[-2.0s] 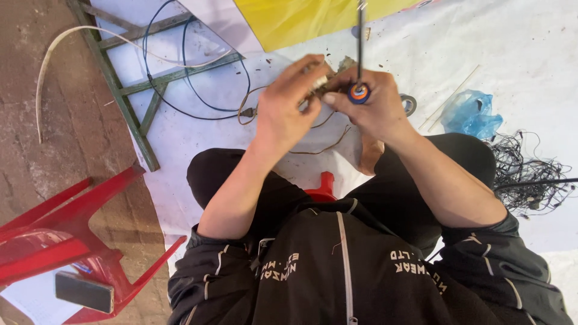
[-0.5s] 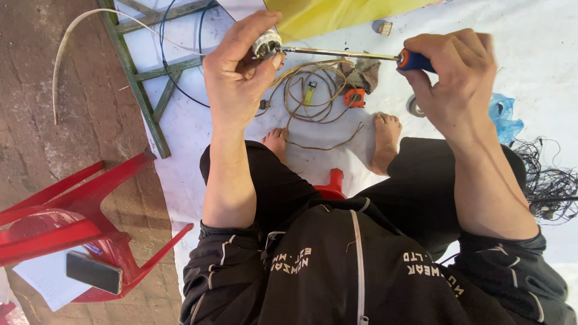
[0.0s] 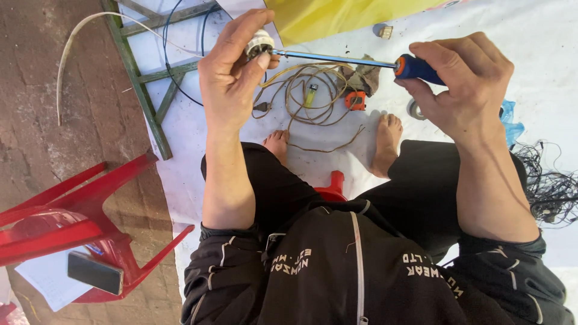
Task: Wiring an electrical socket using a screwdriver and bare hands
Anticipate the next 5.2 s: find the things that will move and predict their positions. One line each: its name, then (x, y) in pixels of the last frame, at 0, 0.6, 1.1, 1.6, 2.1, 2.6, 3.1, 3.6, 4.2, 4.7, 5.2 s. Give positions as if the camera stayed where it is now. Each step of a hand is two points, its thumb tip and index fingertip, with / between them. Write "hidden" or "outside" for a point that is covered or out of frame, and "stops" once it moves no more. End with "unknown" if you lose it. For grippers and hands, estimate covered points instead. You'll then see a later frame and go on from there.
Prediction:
blue and orange screwdriver: (399, 67) (389, 70) (387, 65) (380, 62) (398, 36) (399, 27) (406, 21) (408, 31) (412, 24) (407, 27) (404, 30)
white lamp socket: (259, 45) (252, 43) (251, 40) (242, 47) (250, 53) (246, 48) (245, 45) (249, 48) (247, 46) (253, 48) (258, 48)
coiled tan electrical wire: (309, 93) (311, 93) (308, 97) (283, 110) (274, 122) (268, 113) (269, 111) (271, 110) (274, 109) (283, 108) (287, 105)
left hand: (271, 56)/(265, 17) (269, 56)/(255, 13) (265, 53)/(254, 12) (262, 61)/(248, 21) (270, 64)/(253, 28) (267, 59)/(248, 23) (266, 57)/(245, 21) (270, 59)/(254, 28) (270, 57)/(250, 23) (274, 57)/(258, 25) (276, 56)/(266, 33)
right hand: (399, 70)/(413, 47) (393, 88)/(409, 58) (401, 79)/(419, 53) (404, 88)/(418, 49) (456, 41)/(468, 6) (482, 5)/outside (460, 27)/outside (480, 20)/(463, 7) (470, 33)/outside (494, 15)/(470, 9) outside/(457, 20)

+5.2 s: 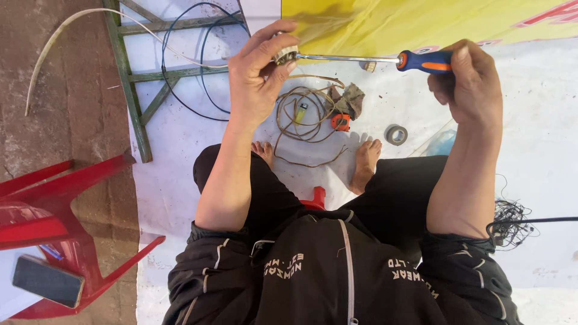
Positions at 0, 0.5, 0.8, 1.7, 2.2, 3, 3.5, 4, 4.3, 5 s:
blue and orange screwdriver: (402, 60) (386, 74) (362, 83) (351, 93) (339, 109) (344, 104) (365, 100) (364, 111) (368, 114) (370, 114)
white lamp socket: (285, 54) (270, 44) (250, 38) (246, 39) (238, 51) (233, 30) (327, 74) (331, 76) (337, 78) (343, 83)
coiled tan electrical wire: (304, 110) (303, 111) (306, 109) (313, 108) (314, 106) (310, 107) (320, 118) (321, 120) (323, 122) (328, 125)
left hand: (300, 64)/(297, 42) (286, 55)/(276, 23) (237, 27)/(254, 11) (240, 31)/(257, 15) (208, 47)/(257, 45) (217, 28)/outside (324, 85)/(326, 48) (332, 85)/(334, 52) (340, 102)/(340, 60) (342, 103)/(347, 64)
right hand: (467, 46)/(443, 59) (395, 86)/(410, 67) (379, 98)/(387, 70) (363, 105)/(369, 88) (349, 135)/(349, 109) (359, 132)/(353, 108) (331, 108)/(326, 101) (331, 118)/(334, 116) (334, 117)/(340, 116) (337, 120)/(341, 118)

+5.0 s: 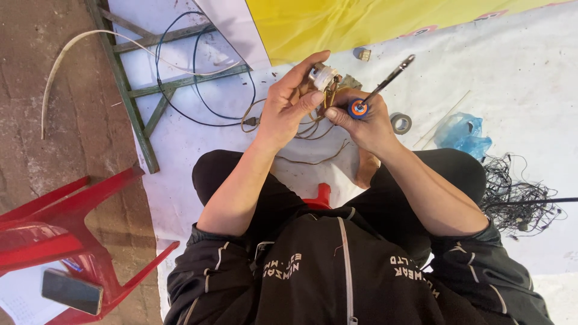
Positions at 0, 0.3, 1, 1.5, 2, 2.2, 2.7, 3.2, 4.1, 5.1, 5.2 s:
blue and orange screwdriver: (360, 106) (364, 106) (371, 101) (373, 102) (375, 104) stops
white lamp socket: (323, 78) (323, 78) (324, 89) (325, 90) (327, 92) (326, 91) (326, 94) (323, 97) (324, 98) (327, 94) (328, 92)
left hand: (324, 99)/(326, 57) (327, 98)/(321, 65) (339, 110)/(331, 67) (328, 99)/(332, 75) (319, 96)/(327, 77) (324, 102)/(326, 71) (327, 110)/(331, 79) (331, 126)/(328, 68) (331, 130)/(326, 77) (330, 113)/(325, 85) (327, 108)/(324, 83)
right hand: (326, 115)/(331, 113) (330, 116)/(330, 113) (334, 115)/(339, 116) (337, 117)/(339, 118) stops

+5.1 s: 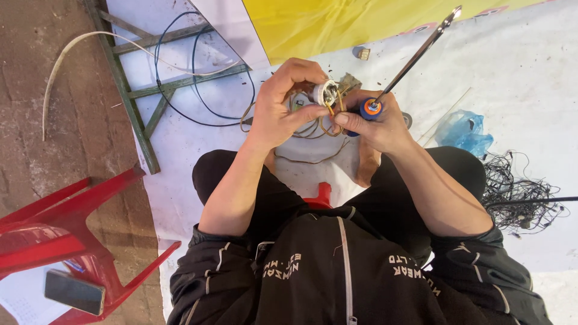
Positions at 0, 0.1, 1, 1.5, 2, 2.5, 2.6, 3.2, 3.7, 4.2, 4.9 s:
blue and orange screwdriver: (374, 106) (374, 105) (372, 107) (372, 109) (372, 106) (371, 95) (365, 94) (459, 93) (489, 110) (504, 113) (551, 97)
white lamp socket: (325, 93) (325, 91) (322, 96) (323, 97) (325, 95) (330, 101) (332, 99) (413, 93) (440, 104) (458, 101) (517, 72)
coiled tan electrical wire: (318, 125) (318, 124) (318, 126) (318, 126) (317, 125) (319, 128) (321, 128) (323, 104) (338, 100) (431, 77) (403, 100)
yellow-green lighter: hidden hidden hidden hidden hidden hidden hidden (296, 111) (296, 111) (341, 116) (346, 105)
left hand: (329, 112)/(323, 84) (326, 107)/(322, 82) (329, 117)/(331, 82) (325, 115)/(331, 83) (327, 110)/(334, 77) (343, 111)/(342, 87) (345, 110)/(345, 85) (291, 98)/(287, 75) (277, 143)/(253, 141) (311, 131)/(306, 127) (288, 164)/(270, 160)
right hand: (336, 120)/(339, 117) (337, 120)/(340, 116) (333, 121)/(338, 121) (333, 121)/(338, 122) (333, 120)/(339, 120) (336, 109)/(339, 87) (335, 110)/(340, 89) (418, 112)/(423, 82) (444, 120)/(448, 95) (451, 120)/(464, 93) (512, 90)/(533, 67)

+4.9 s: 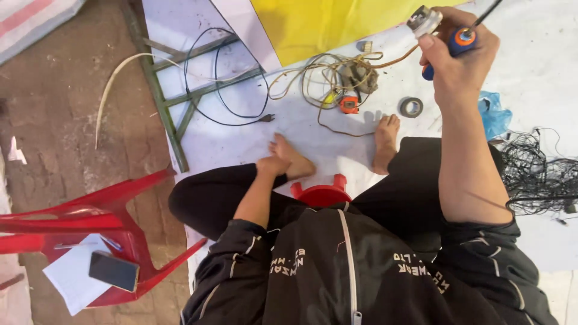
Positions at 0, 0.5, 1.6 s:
blue and orange screwdriver: (466, 35) (432, 43) (455, 32)
white lamp socket: (424, 22) (392, 30) (416, 18)
coiled tan electrical wire: (330, 79) (303, 77) (351, 6)
orange tape measure: (350, 105) (350, 105) (329, 114)
left hand: (289, 162)/(274, 161) (296, 173)/(274, 154) (311, 133)/(313, 125)
right hand: (425, 40)/(437, 13) (394, 46)/(403, 23) (414, 25)/(422, 13)

